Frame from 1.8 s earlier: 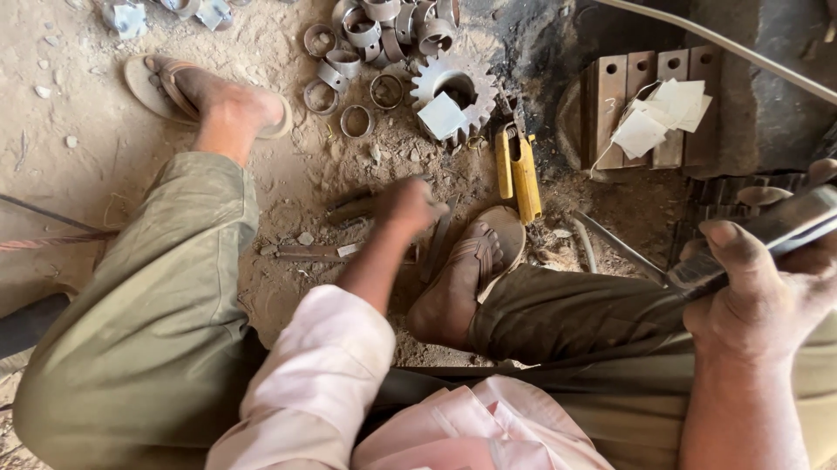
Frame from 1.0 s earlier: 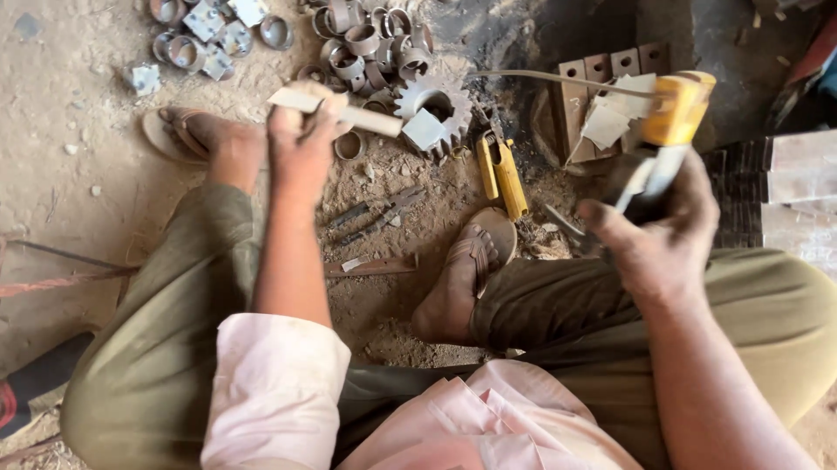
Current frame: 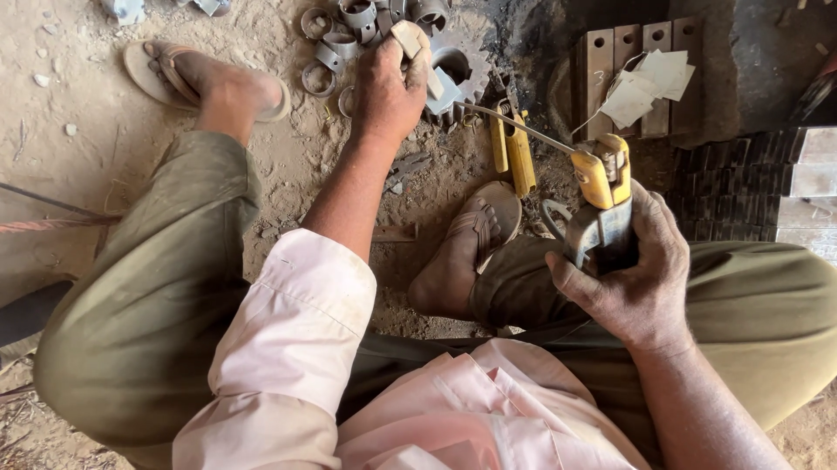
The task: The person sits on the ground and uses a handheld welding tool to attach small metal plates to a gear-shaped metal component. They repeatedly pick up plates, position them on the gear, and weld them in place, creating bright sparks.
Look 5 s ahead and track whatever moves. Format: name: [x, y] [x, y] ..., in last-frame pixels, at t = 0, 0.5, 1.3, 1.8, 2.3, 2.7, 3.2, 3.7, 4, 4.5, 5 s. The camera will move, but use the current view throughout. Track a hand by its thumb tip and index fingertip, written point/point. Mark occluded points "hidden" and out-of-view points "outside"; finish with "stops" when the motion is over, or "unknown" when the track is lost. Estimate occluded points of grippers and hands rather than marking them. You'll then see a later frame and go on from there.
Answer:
yellow welding electrode holder: [602, 204] [587, 206] [586, 203] [603, 190] [564, 183] [554, 181] [558, 179] [583, 177] [582, 179] [585, 179] [578, 176]
flat metal strip: [420, 61] [420, 60] [419, 54] [412, 65] [404, 94] [401, 92] [401, 84] [404, 87] [404, 86] [398, 83] [395, 79]
left hand: [422, 56]/[411, 45] [425, 52]/[419, 38] [427, 48]/[425, 36] [415, 69]/[409, 56] [407, 89]/[407, 77] [403, 90]/[407, 79] [406, 84]/[405, 71] [406, 85]/[406, 74] [408, 84]/[404, 68] [410, 82]/[406, 66] [407, 78]/[401, 64]
right hand: [555, 260]/[606, 183] [543, 259]/[591, 180] [548, 259]/[597, 182] [547, 243]/[608, 168] [518, 241]/[568, 157] [511, 239]/[562, 153] [518, 235]/[564, 152] [531, 231]/[590, 159] [533, 231]/[586, 155] [536, 239]/[571, 161] [533, 233]/[580, 155]

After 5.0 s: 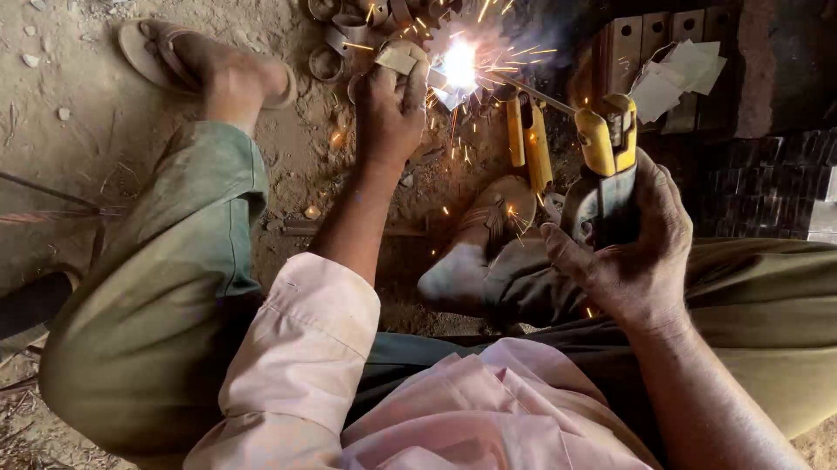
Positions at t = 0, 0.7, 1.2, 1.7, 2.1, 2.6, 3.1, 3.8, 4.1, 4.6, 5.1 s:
yellow welding electrode holder: [605, 171] [580, 232] [520, 238] [524, 233] [524, 232] [517, 248] [518, 237] [515, 226] [505, 243] [508, 235] [510, 237]
flat metal strip: [411, 67] [441, 44] [446, 45] [445, 44] [446, 46] [447, 45] [448, 45] [450, 44] [446, 41] [450, 45] [452, 47]
left hand: [422, 66]/[417, 52] [445, 20]/[432, 6] [446, 20]/[435, 5] [448, 21]/[434, 7] [451, 19]/[435, 2] [445, 20]/[433, 3] [442, 23]/[429, 6] [445, 23]/[436, 5] [446, 21]/[431, 3] stops
right hand: [555, 230]/[609, 149] [548, 261]/[587, 188] [519, 265]/[526, 198] [524, 265]/[528, 195] [526, 262]/[528, 196] [521, 282]/[522, 211] [523, 270]/[522, 199] [527, 263]/[518, 193] [517, 277]/[513, 207] [522, 274]/[519, 201] [523, 277]/[523, 203]

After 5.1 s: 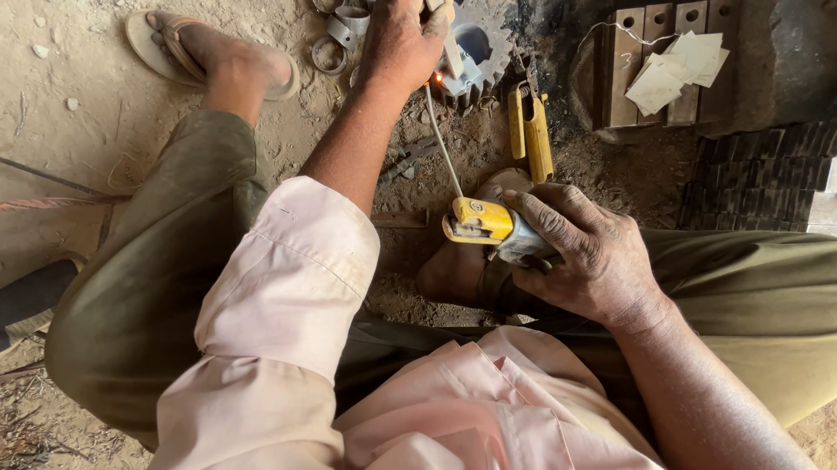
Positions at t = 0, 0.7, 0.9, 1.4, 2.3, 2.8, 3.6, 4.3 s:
yellow welding electrode holder: [505, 228] [735, 149] [726, 139] [716, 134] [717, 142] [691, 154] [727, 153] [773, 124]
flat metal strip: [447, 34] [408, 206] stops
dark metal pliers: [411, 155] [411, 155] [411, 155] [413, 154] [417, 100] outside [389, 151] [419, 134]
small square metal plate: [459, 74] [459, 74] [459, 74] [459, 74] [459, 74] outside outside outside
left hand: [441, 11]/outside [412, 200]/[414, 173] [368, 174]/[380, 135] [390, 182]/[378, 168] [413, 140]/[406, 147] [305, 83]/[316, 96] [400, 180]/[387, 159] [373, 81]/[330, 58]
right hand: [519, 269]/[518, 194] [646, 211]/[717, 141] [642, 204]/[723, 110] [634, 195]/[700, 122] [634, 203]/[701, 131] [616, 209]/[662, 179] [653, 194]/[696, 178] [683, 173]/[743, 140]

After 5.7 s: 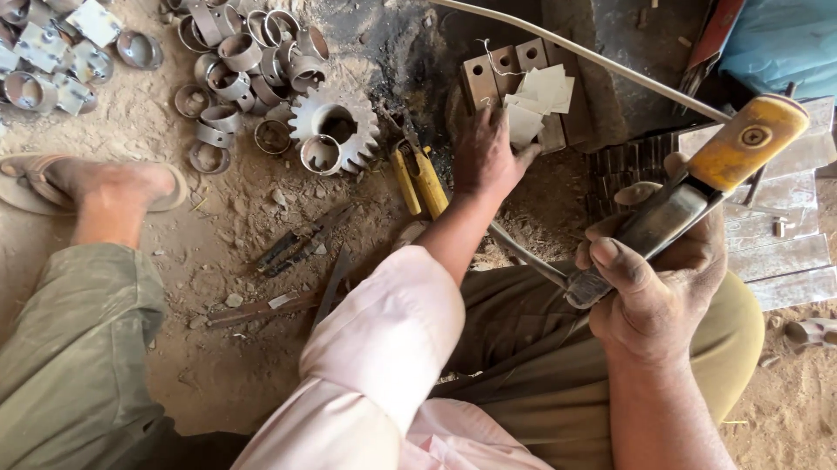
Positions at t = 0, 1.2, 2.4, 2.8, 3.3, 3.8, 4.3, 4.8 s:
yellow welding electrode holder: [693, 196] [630, 233] [600, 234] [598, 235] [591, 235] [599, 232] [608, 234] [611, 212]
flat metal strip: [332, 285] [332, 285] [332, 285] [332, 285] [332, 285] [332, 285] [335, 279] [172, 212]
small square metal plate: [519, 124] [295, 165] [302, 167] [302, 167] [300, 165] [307, 177] stops
left hand: [536, 146]/[500, 100] [322, 179]/[286, 151] [339, 181]/[275, 138] [340, 180]/[275, 138] [339, 178]/[275, 138] [335, 186]/[256, 143] [346, 280]/[328, 273] [169, 186]/[142, 174]
right hand: [603, 247]/[663, 184] [572, 257]/[623, 196] [551, 255]/[602, 199] [549, 257]/[601, 200] [541, 258]/[588, 204] [548, 252]/[593, 204] [553, 262]/[603, 210] [540, 264]/[592, 233]

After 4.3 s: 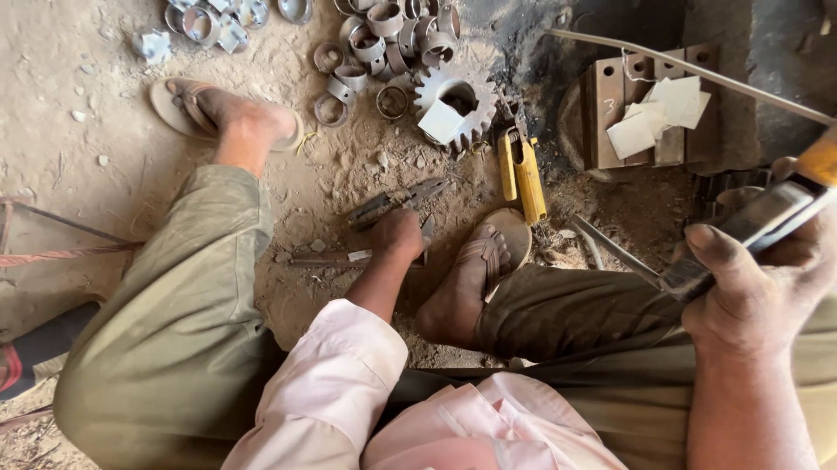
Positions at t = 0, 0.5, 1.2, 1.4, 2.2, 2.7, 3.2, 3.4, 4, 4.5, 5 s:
yellow welding electrode holder: [765, 215] [780, 191] [640, 207] [624, 224] [606, 223] [599, 223] [610, 222] [604, 222] [599, 220] [640, 214] [571, 174]
flat metal strip: [424, 235] [333, 137] [431, 100] [440, 91] [441, 93] [441, 96] [438, 94] [439, 94] [443, 96] [434, 96] [385, 157]
left hand: [427, 241]/[411, 231] [316, 113]/[296, 98] [424, 88]/[416, 81] [436, 81]/[424, 67] [440, 80]/[432, 61] [442, 79]/[436, 61] [441, 79]/[439, 66] [442, 77]/[439, 61] [443, 74]/[436, 57] [437, 79]/[431, 64] [414, 151]/[412, 141]
right hand: [696, 234]/[761, 194] [686, 231]/[745, 214] [585, 263]/[642, 187] [578, 277]/[626, 200] [561, 279]/[606, 199] [560, 278]/[604, 202] [564, 276]/[612, 200] [562, 277]/[604, 201] [560, 273]/[601, 200] [583, 268]/[640, 192] [528, 242]/[585, 140]

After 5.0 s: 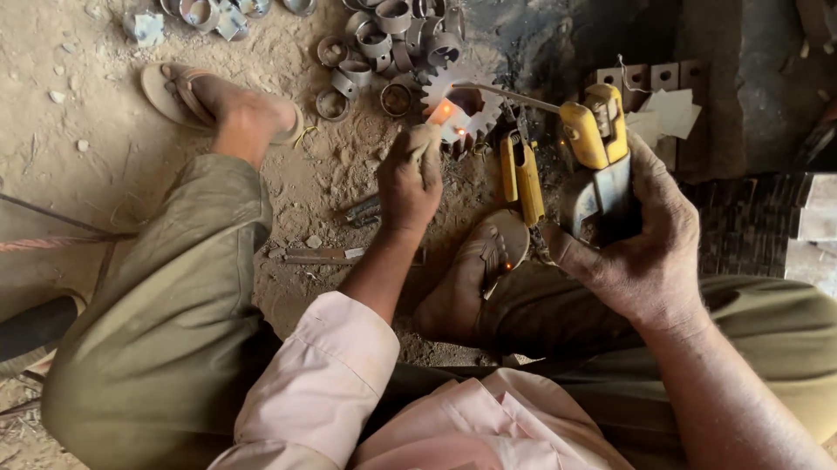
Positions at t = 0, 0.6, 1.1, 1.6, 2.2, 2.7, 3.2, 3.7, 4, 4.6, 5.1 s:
yellow welding electrode holder: [602, 162] [557, 156] [559, 153] [568, 156] [564, 156] [604, 154] [603, 164] [604, 162] [605, 162] [617, 175] [566, 197]
flat metal strip: [432, 128] [427, 138] [428, 138] [425, 139] [425, 137] [428, 137] [434, 129] [435, 127] [437, 126] [420, 80] [429, 72]
left hand: [430, 139]/[430, 129] [434, 136]/[433, 124] [432, 135]/[435, 124] [436, 135]/[435, 124] [434, 137]/[438, 122] [437, 136]/[437, 123] [439, 131]/[439, 120] [443, 126]/[442, 117] [443, 125]/[443, 114] [423, 83]/[413, 77] [434, 76]/[424, 60]
right hand: [553, 230]/[617, 128] [520, 224]/[569, 121] [524, 223]/[565, 118] [527, 226]/[579, 130] [526, 224]/[570, 130] [553, 219]/[609, 132] [558, 226]/[608, 144] [554, 227]/[607, 143] [558, 224]/[606, 144] [568, 242]/[629, 156] [533, 257]/[572, 167]

